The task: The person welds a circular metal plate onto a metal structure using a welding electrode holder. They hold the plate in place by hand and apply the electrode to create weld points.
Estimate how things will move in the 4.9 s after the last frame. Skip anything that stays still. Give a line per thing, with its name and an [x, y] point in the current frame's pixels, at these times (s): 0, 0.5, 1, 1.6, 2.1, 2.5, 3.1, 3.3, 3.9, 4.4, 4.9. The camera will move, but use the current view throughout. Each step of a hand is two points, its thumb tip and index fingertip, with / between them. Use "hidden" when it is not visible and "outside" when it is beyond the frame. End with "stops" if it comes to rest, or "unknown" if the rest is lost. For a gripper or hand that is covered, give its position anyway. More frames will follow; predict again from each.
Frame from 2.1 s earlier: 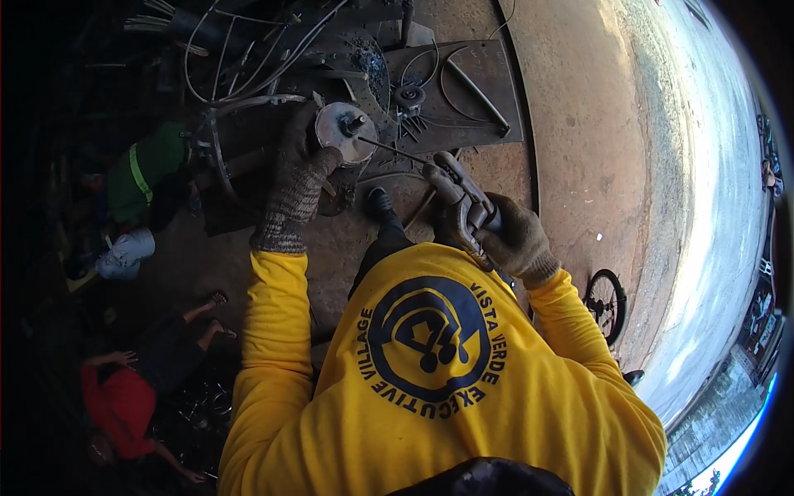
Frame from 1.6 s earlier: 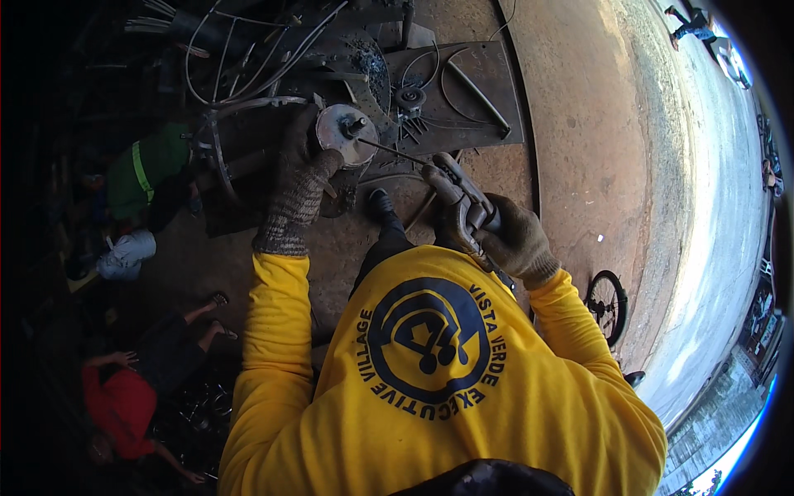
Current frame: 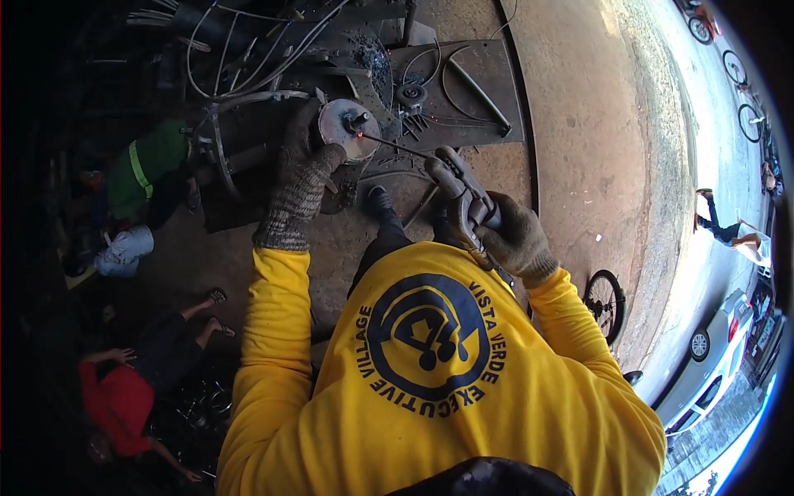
welding electrode holder with rod: [463, 195] [460, 194] [468, 188] [469, 188] [462, 187] [483, 188] [463, 190] [461, 189] [480, 187] [464, 190] [458, 188]
right hand: [476, 235]/[482, 195] [474, 234]/[474, 198] [482, 224]/[484, 199] [484, 225]/[487, 189] [478, 224]/[479, 190] [492, 220]/[493, 191] [476, 229]/[483, 187] [475, 227]/[482, 187] [483, 209]/[484, 185] [475, 227]/[483, 186] [470, 227]/[476, 187]

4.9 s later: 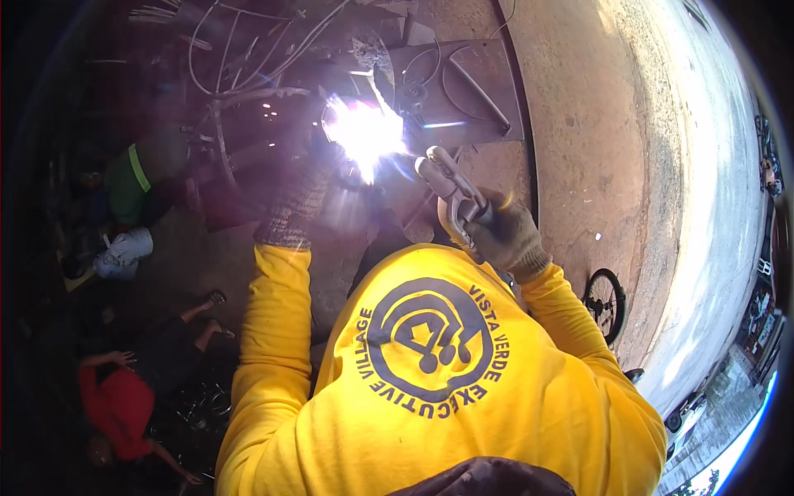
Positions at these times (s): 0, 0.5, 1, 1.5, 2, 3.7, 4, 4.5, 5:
welding electrode holder with rod: [454, 192] [470, 190] [454, 189] [453, 187] [468, 188] [472, 167] [466, 187] [462, 186] [472, 187]
left hand: [331, 146]/[312, 105] [347, 142]/[326, 93] [342, 144]/[324, 99] [340, 147]/[315, 99] [343, 138]/[324, 91] [342, 140]/[324, 91] [347, 137]/[324, 92] [345, 139]/[324, 94] [338, 151]/[325, 97]
right hand: [466, 231]/[473, 191] [476, 220]/[481, 189] [465, 228]/[474, 188] [463, 221]/[468, 190] [472, 224]/[483, 186] [474, 205]/[486, 175] [471, 225]/[481, 184] [467, 225]/[478, 184] [474, 223]/[485, 186]

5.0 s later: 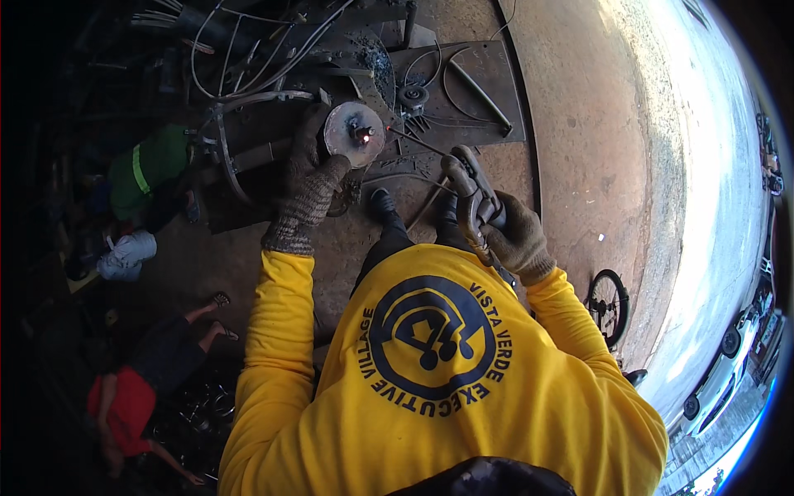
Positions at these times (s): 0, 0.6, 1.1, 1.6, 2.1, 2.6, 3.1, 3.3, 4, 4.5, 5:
welding electrode holder with rod: [475, 196] [482, 191] [481, 196] [464, 202] [468, 205] [454, 195] stops
left hand: [343, 162]/[328, 108] [347, 167]/[330, 110] [350, 160]/[328, 109] [355, 164]/[327, 109] [358, 158]/[329, 106] stops
right hand: [478, 232]/[488, 195] [483, 228]/[493, 193] [482, 234]/[492, 195] [469, 241]/[479, 197] [471, 243]/[482, 199] [463, 233]/[471, 192] [461, 232]/[467, 191] [460, 231]/[466, 191] [462, 230]/[467, 192] [459, 230]/[454, 199] [463, 230]/[470, 191]

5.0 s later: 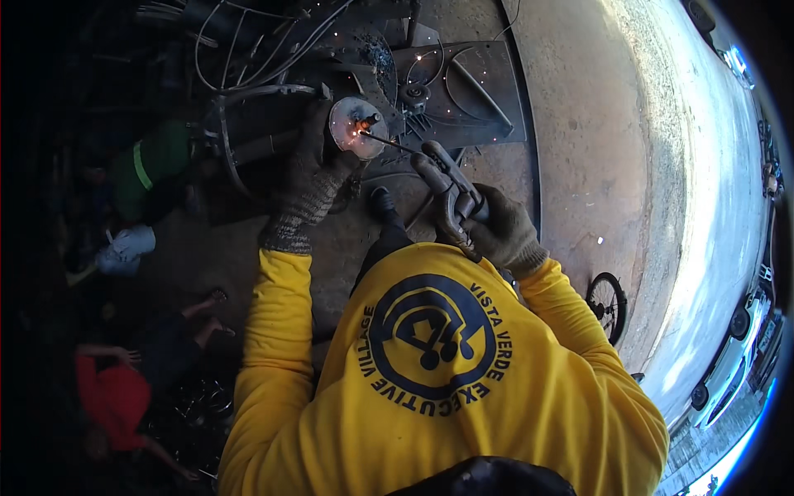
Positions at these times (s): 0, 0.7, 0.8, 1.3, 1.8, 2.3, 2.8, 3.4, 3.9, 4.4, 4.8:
welding electrode holder with rod: [450, 190] [443, 190] [445, 190] [447, 189] [443, 189] [449, 191] [491, 183] [522, 176] [518, 170] stops
circular metal plate with central stub: [359, 128] [358, 128] [358, 128] [358, 129] [358, 128] [359, 129] [359, 128] [355, 132] [346, 134] stops
left hand: [361, 150]/[331, 103] [353, 157]/[322, 122] [351, 160]/[318, 122] [360, 152]/[330, 98] [361, 154]/[332, 104] [361, 155]/[330, 104] [355, 156]/[333, 103] [353, 162]/[325, 108] [341, 163]/[318, 113] [340, 165]/[319, 113] [337, 170]/[315, 119]
right hand: [462, 227]/[469, 188] [461, 226]/[458, 191] [459, 224]/[454, 195] [459, 225]/[468, 187] [459, 226]/[465, 187] [461, 230]/[468, 188] [488, 217]/[498, 183] [517, 204]/[520, 182] [516, 199]/[518, 175] stops

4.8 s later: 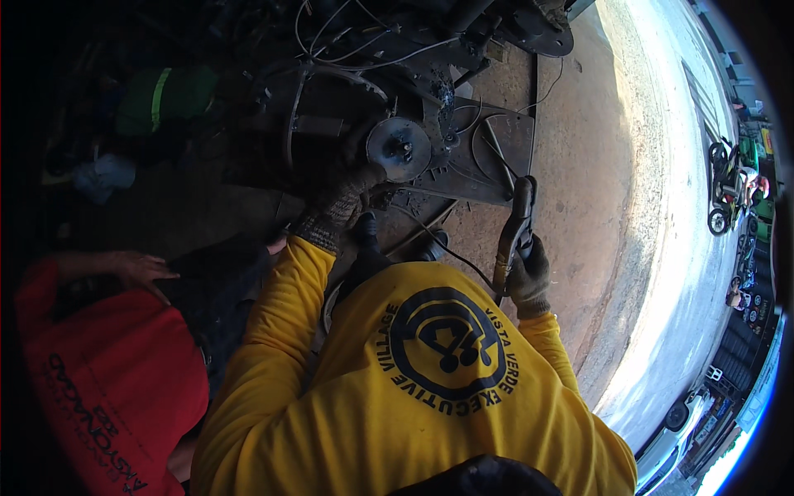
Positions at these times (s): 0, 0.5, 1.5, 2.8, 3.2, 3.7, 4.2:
welding electrode holder with rod: [517, 227] [513, 226] [464, 225] [517, 228] stops
right hand: [510, 251]/[516, 231] [505, 254]/[511, 234] [470, 259]/[481, 228] [511, 252]/[520, 234] stops

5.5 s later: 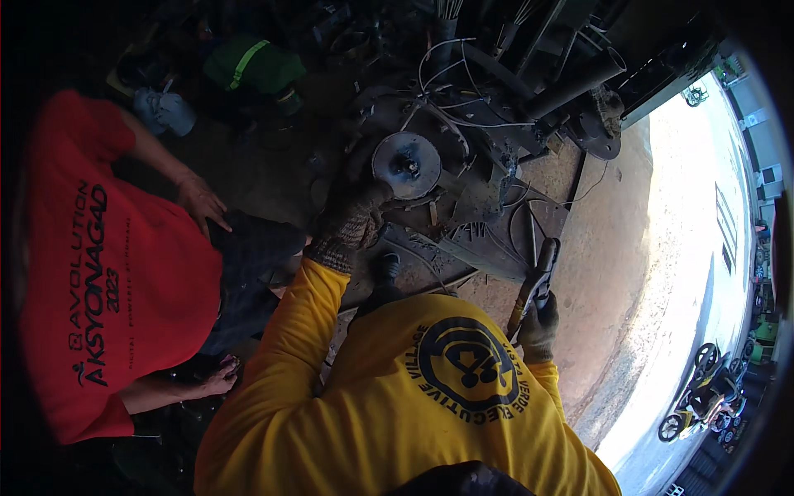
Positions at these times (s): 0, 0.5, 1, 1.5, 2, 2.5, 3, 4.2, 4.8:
left hand: [391, 193]/[387, 139] [387, 185]/[377, 135] [388, 181]/[384, 132] [390, 173]/[384, 131] [391, 170]/[390, 132] [391, 176]/[385, 134] [391, 177]/[384, 131] [390, 178]/[384, 133] [400, 257]/[409, 246]

